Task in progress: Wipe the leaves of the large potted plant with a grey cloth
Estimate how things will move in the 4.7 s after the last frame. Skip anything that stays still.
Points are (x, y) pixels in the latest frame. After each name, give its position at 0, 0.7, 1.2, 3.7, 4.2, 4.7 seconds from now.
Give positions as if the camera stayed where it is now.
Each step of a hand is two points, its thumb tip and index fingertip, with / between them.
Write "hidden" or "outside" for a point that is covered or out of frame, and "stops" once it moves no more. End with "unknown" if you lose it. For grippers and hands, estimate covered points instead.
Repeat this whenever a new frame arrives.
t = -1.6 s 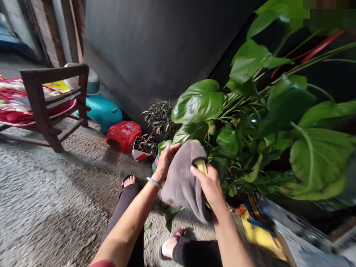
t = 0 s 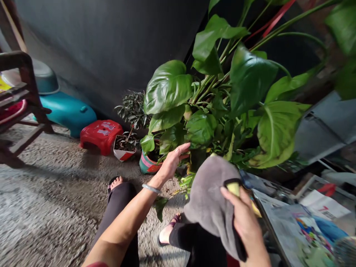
grey cloth with yellow lining: (216, 200) (205, 191) (216, 204) (200, 188) (199, 206) (194, 184)
left hand: (180, 147)/(189, 145) (172, 142)/(168, 140) (180, 148)/(181, 147) (182, 147)/(179, 150) (180, 147)/(177, 149) (164, 140)/(162, 143)
right hand: (220, 184)/(225, 181) (212, 179)/(210, 180) (223, 192)/(221, 191) (204, 188)/(206, 177) (194, 195)/(198, 187) unknown

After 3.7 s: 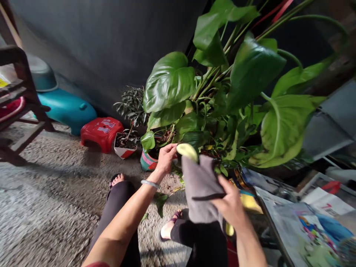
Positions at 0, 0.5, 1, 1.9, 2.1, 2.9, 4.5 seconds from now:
grey cloth with yellow lining: (201, 187) (199, 205) (195, 183) (181, 124) (180, 190) (203, 219) (275, 190)
left hand: (183, 145)/(180, 148) (181, 145)/(177, 147) (164, 137)/(162, 141) (142, 113)/(150, 107) (140, 117)/(151, 113) (151, 145)/(158, 141) (240, 132)/(238, 127)
right hand: (205, 187)/(207, 176) (194, 194)/(198, 185) unknown

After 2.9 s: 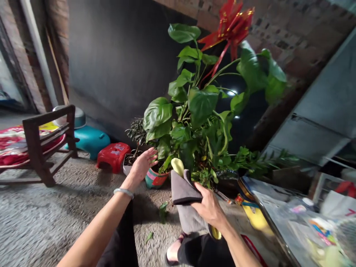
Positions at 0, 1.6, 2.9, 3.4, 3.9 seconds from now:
grey cloth with yellow lining: (188, 200) (232, 171) (237, 160) (250, 181) (239, 160)
left hand: (150, 151)/(154, 148) (204, 136)/(204, 134) (207, 156)/(204, 153) unknown
right hand: (193, 201)/(188, 183) (239, 167)/(233, 161) (240, 163)/(234, 159) (256, 180)/(251, 176) (244, 162)/(239, 160)

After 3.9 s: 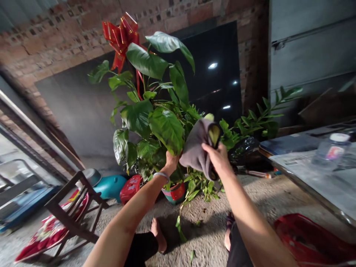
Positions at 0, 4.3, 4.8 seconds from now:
grey cloth with yellow lining: (200, 147) (206, 203) (211, 219)
right hand: (203, 148)/(204, 146) (208, 202)/(205, 198) (209, 216)/(212, 213)

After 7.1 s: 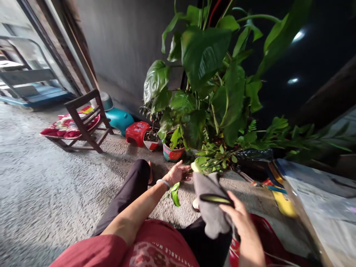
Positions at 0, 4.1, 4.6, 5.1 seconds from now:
grey cloth with yellow lining: (211, 200) (191, 140) (192, 147) (190, 145)
left hand: (183, 161)/(191, 167) (175, 142)/(174, 144) stops
right hand: (218, 197)/(217, 186) (192, 137)/(197, 140) (194, 145)/(197, 146) (193, 144)/(195, 146)

